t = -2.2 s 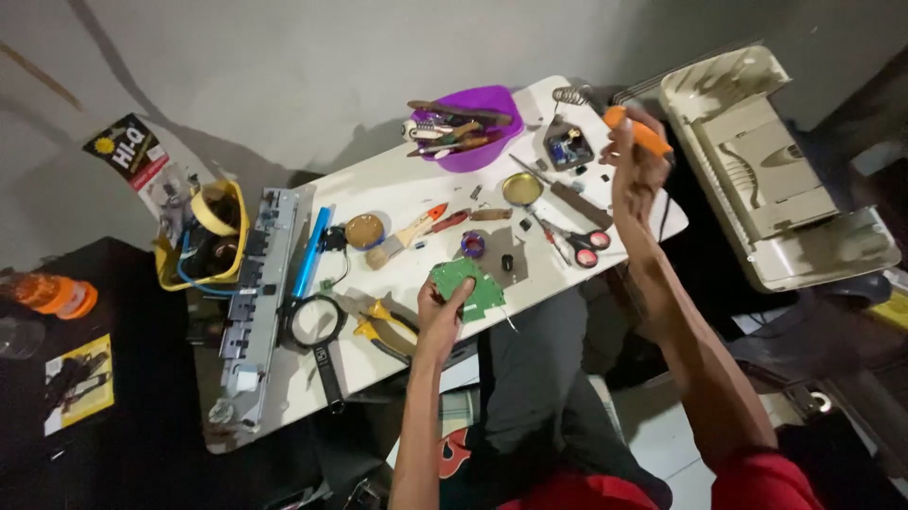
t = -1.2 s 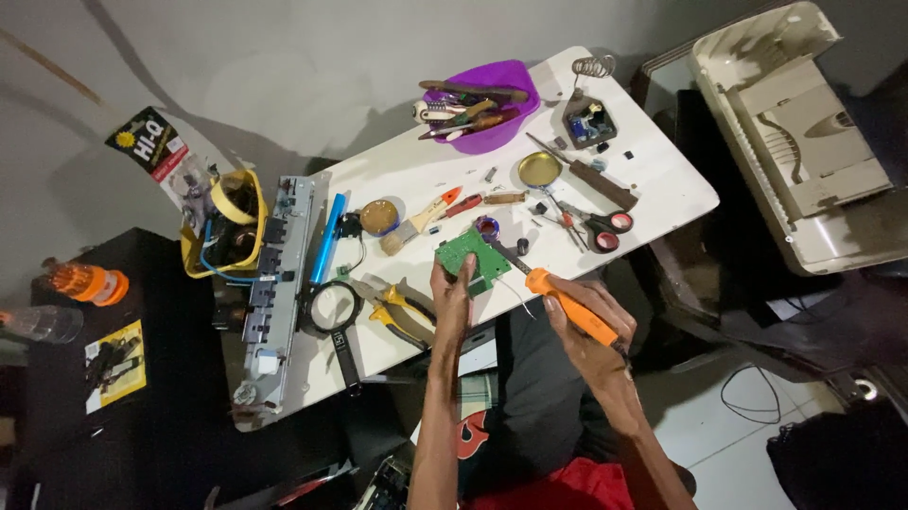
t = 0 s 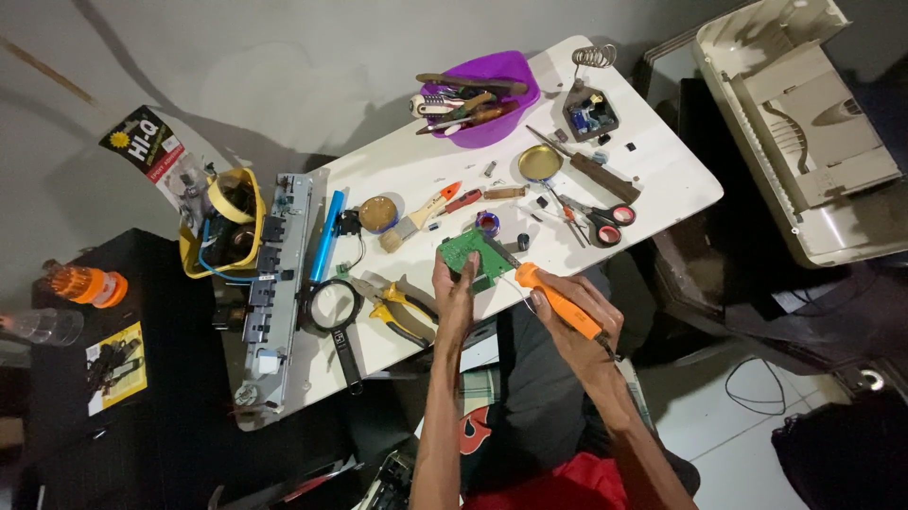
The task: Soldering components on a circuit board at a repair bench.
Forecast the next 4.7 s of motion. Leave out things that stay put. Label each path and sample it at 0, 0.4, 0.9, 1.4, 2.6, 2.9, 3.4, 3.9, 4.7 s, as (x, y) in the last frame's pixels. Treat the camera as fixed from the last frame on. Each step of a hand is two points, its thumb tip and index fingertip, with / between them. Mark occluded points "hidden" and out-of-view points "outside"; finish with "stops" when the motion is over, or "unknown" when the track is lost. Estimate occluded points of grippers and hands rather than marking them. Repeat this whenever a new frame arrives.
orange soldering iron: (542, 289) (541, 289) (542, 289) (552, 291) (555, 294) (555, 294) (547, 297) (591, 291) (650, 278)
left hand: (471, 252)/(464, 243) (474, 253)/(467, 243) (480, 255)/(471, 240) (487, 257)/(478, 244) (484, 254)/(475, 250) (484, 253)/(476, 250) (488, 254)/(477, 242) (483, 251)/(465, 239) (459, 247)/(439, 232)
right hand: (533, 292)/(537, 276) (533, 291)/(538, 276) (531, 298)/(531, 281) (539, 295)/(537, 281) (545, 294)/(550, 280) (546, 293)/(548, 279) (530, 302)/(535, 286) (580, 293)/(586, 277) (643, 279)/(650, 259)

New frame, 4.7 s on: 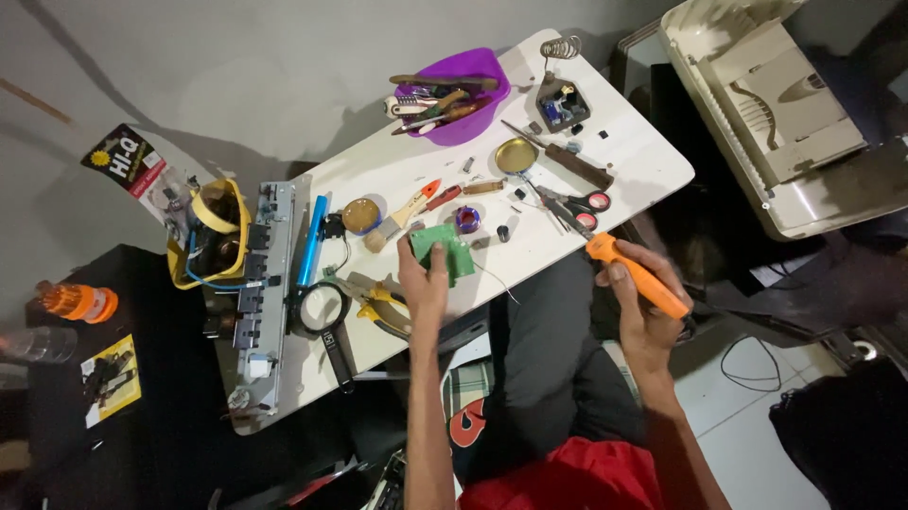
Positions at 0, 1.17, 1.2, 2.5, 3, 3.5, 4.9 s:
orange soldering iron: (619, 261) (629, 260) (630, 260) (599, 266) stops
thin solder wire: (498, 280) (487, 262) (488, 260) (523, 233) stops
left hand: (438, 243)/(419, 230) (514, 284)/(516, 280) (515, 280)/(516, 278) (512, 240)/(513, 237) stops
right hand: (612, 262)/(619, 242) (625, 261)/(630, 241) (624, 260)/(628, 241) (593, 263)/(593, 250) stops

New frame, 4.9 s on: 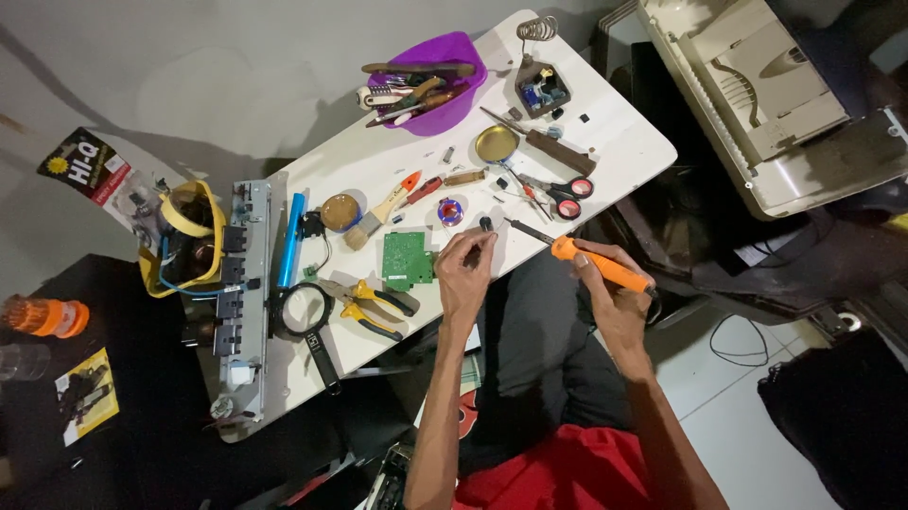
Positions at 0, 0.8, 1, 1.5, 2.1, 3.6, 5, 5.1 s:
orange soldering iron: (580, 256) (580, 257) (580, 257) (592, 254) (602, 248) (547, 280) stops
green circuit board: (407, 261) (407, 261) (407, 261) (407, 261) (401, 255) (444, 252) stops
thin solder wire: (498, 228) (493, 230) (494, 229) (491, 255) (491, 255) hidden hidden hidden
left hand: (493, 236)/(494, 233) (491, 235)/(491, 231) (492, 237)/(492, 233) (499, 242)/(493, 232) (431, 260)/(377, 242) (440, 247)/(419, 217) stops
right hand: (574, 254)/(574, 244) (576, 255)/(573, 243) (576, 255)/(573, 242) (592, 249)/(588, 238) (617, 245)/(604, 237) (541, 278)/(542, 267) (536, 286)/(537, 273) (536, 287)/(537, 275)

